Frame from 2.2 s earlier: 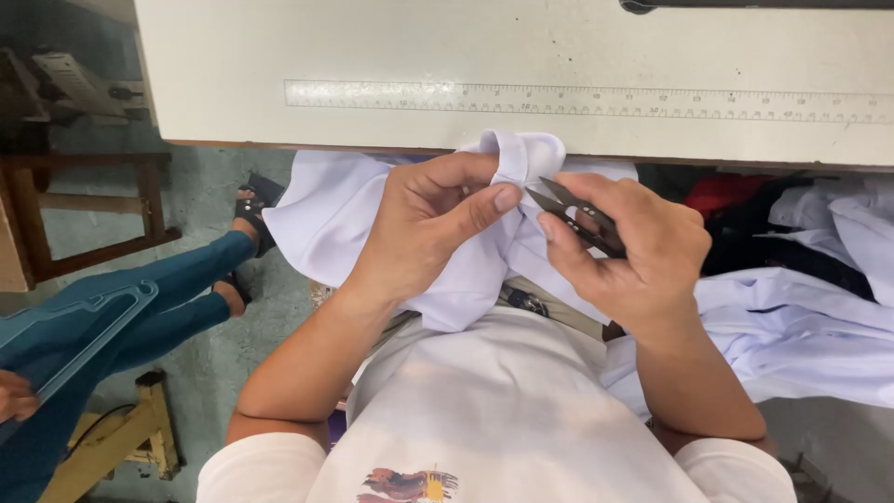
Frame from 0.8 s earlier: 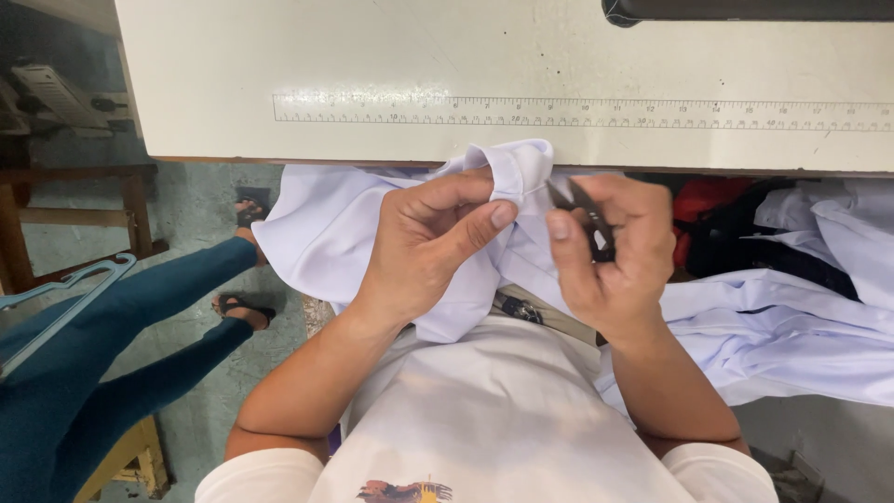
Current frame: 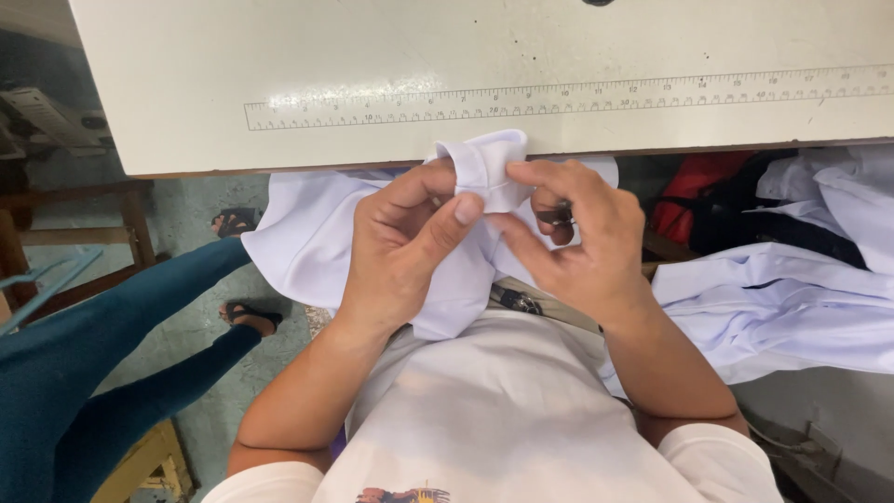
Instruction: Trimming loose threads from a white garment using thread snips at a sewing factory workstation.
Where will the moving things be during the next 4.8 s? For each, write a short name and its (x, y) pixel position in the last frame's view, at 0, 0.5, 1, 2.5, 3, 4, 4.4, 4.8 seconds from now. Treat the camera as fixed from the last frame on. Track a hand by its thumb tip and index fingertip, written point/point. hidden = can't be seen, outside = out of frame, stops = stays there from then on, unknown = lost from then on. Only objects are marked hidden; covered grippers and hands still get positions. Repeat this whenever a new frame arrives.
white garment: (454, 265) (435, 285) (424, 274) (442, 279) (444, 278) (452, 287) (451, 296) (437, 316)
black thread snips: (557, 217) (576, 177) (548, 228) (549, 231) (548, 231) (535, 240) (570, 259) (553, 263)
left hand: (473, 203)/(483, 197) (466, 217)/(465, 221) (466, 216)/(455, 202) (484, 218)/(484, 205) (484, 217)/(484, 203) (492, 220)/(497, 225) (503, 241)/(504, 228) (502, 252)/(506, 231)
right hand: (495, 212)/(516, 172) (517, 175)/(521, 183) (519, 221)/(512, 191) (522, 222)/(533, 196) (521, 222)/(529, 197) (514, 225)/(528, 204) (535, 240)/(558, 214) (529, 245)/(533, 222)

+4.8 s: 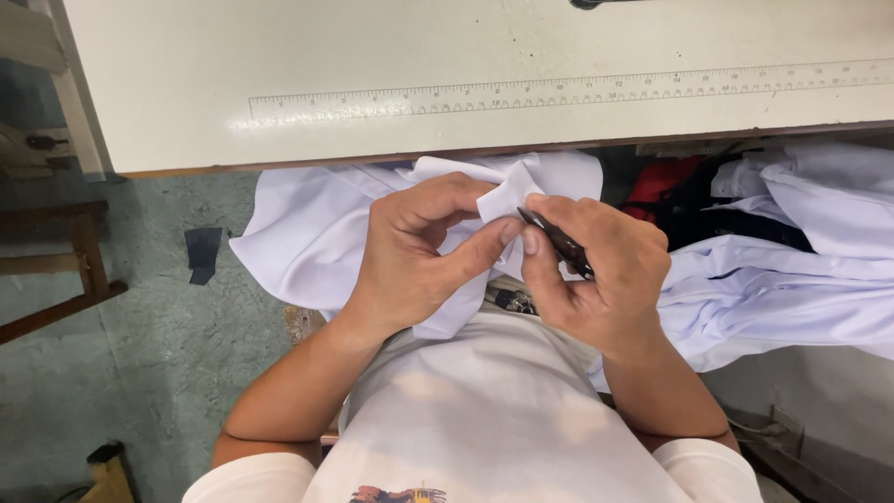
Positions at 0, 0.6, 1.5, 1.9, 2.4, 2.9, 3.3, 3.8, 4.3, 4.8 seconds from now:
white garment: (454, 296) (460, 300) (459, 301) (463, 262) (466, 286) (510, 302) (483, 254) (433, 224) (454, 211) (467, 199)
black thread snips: (559, 242) (555, 243) (586, 251) (544, 214) (587, 205) (644, 180) (579, 162) (558, 158) (561, 145) (557, 143)
left hand: (514, 230)/(517, 209) (513, 231)/(515, 212) (501, 231)/(508, 218) (512, 231)/(518, 219) (491, 213)/(483, 244) (522, 226)/(515, 250) (442, 165)/(488, 130) (482, 143)/(476, 146) (499, 137)/(500, 120) (503, 135)/(504, 117)
right hand: (535, 227)/(538, 204) (529, 227)/(533, 206) (527, 232)/(544, 206) (531, 210)/(542, 212) (527, 206)/(547, 201) (604, 177)/(612, 176) (520, 175)/(546, 151) (516, 138)/(518, 120) (526, 134)/(532, 134) (523, 135)/(527, 137)

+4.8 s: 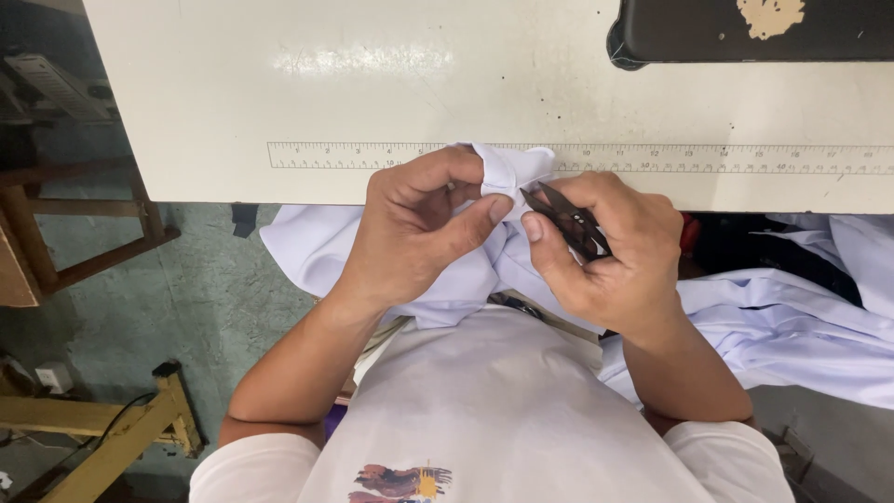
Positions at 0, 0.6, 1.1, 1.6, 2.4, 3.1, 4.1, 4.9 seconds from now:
white garment: (468, 271) (470, 270) (470, 274) (471, 272) (471, 279) (462, 276) (449, 328) (453, 306)
black thread snips: (570, 221) (569, 221) (572, 223) (573, 226) (615, 257) (632, 256) (588, 248) (598, 224)
left hand: (513, 208)/(516, 191) (513, 208)/(519, 190) (512, 213)/(518, 195) (512, 214)/(516, 197) (506, 203)/(504, 205) (513, 262)/(504, 272) (473, 294)/(484, 248) (494, 254)/(495, 262)
right hand: (535, 209)/(540, 208) (534, 209)/(542, 210) (538, 211)/(544, 214) (541, 215)/(545, 215) (577, 247)/(586, 230) (569, 239)/(569, 220) (528, 243)/(528, 236) (533, 221)/(541, 213)

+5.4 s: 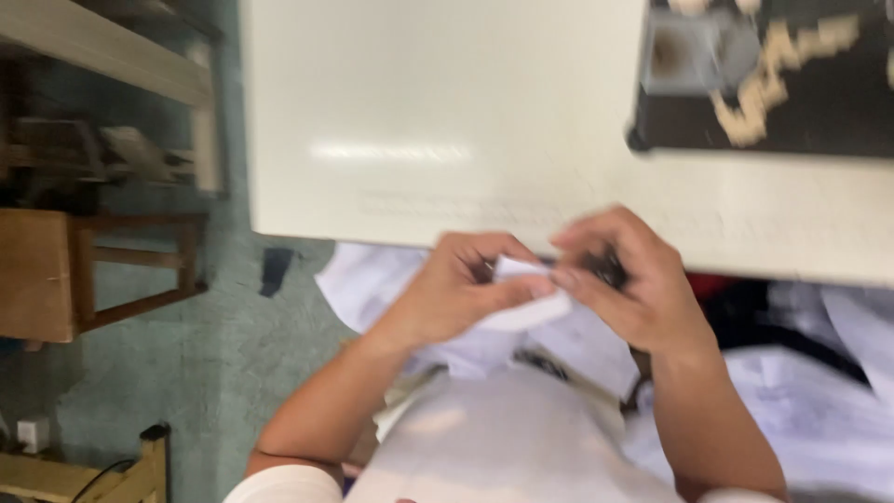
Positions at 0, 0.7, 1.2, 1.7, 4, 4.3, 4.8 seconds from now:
white garment: (489, 321) (429, 316) (505, 367) (570, 439) (604, 376) (527, 406) (570, 362)
left hand: (548, 287)/(551, 273) (546, 433)/(549, 405) outside outside (644, 312)/(631, 315) (490, 362)/(490, 322) (610, 260)/(603, 284)
right hand: (560, 270)/(565, 245) (635, 402)/(644, 400) (775, 484)/(781, 478) (736, 434)/(741, 427) (709, 267)/(679, 229) outside/(469, 470) (640, 303)/(659, 266)

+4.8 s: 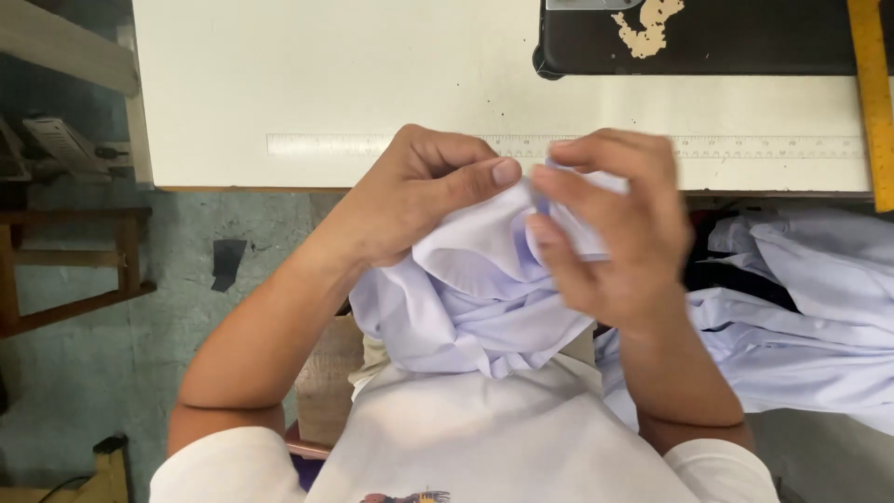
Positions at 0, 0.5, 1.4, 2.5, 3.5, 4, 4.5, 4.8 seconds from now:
white garment: (482, 279) (478, 274) (473, 297) (471, 295) (464, 293) (433, 251) (479, 294) (472, 260)
left hand: (513, 170)/(511, 198) (501, 175)/(448, 217) (493, 210)/(489, 236) (462, 280)/(447, 274) (406, 227)/(414, 228) (478, 321)/(464, 299) (479, 249)/(480, 265) (465, 244)/(478, 264)
right hand: (545, 212)/(557, 168) (518, 231)/(531, 186) (502, 237)/(504, 231) (493, 270)/(496, 260) (491, 239)/(497, 227) (501, 213)/(504, 214) (497, 260)/(504, 253) (521, 265)/(521, 272)

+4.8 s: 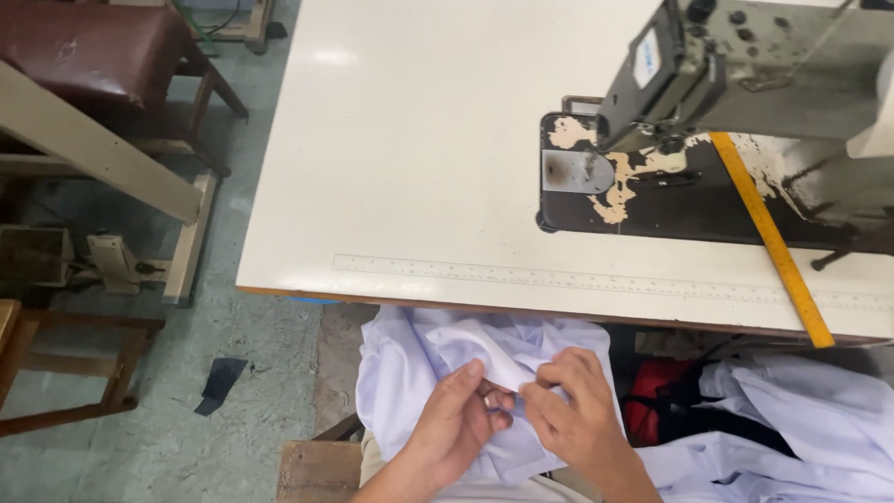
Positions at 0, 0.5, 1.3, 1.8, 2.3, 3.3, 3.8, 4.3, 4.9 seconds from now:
white garment: (486, 377) (481, 377) (488, 353) (470, 359) (485, 364) (475, 352) (495, 388) (480, 371) (492, 361)
left hand: (480, 363)/(490, 383) (521, 360)/(525, 372) (537, 357)/(545, 379) (481, 281)/(503, 285) (480, 308)/(492, 340) (430, 300)/(433, 311) (499, 382)/(507, 384) (491, 329)/(493, 352) (464, 329)/(452, 353)
right hand: (530, 383)/(531, 389) (564, 393)/(562, 399) (556, 364)/(564, 348) (577, 291)/(575, 295) (542, 333)/(550, 315) (529, 325)/(529, 324) (537, 340)/(530, 309) (514, 384)/(517, 360) (555, 330)/(557, 338)

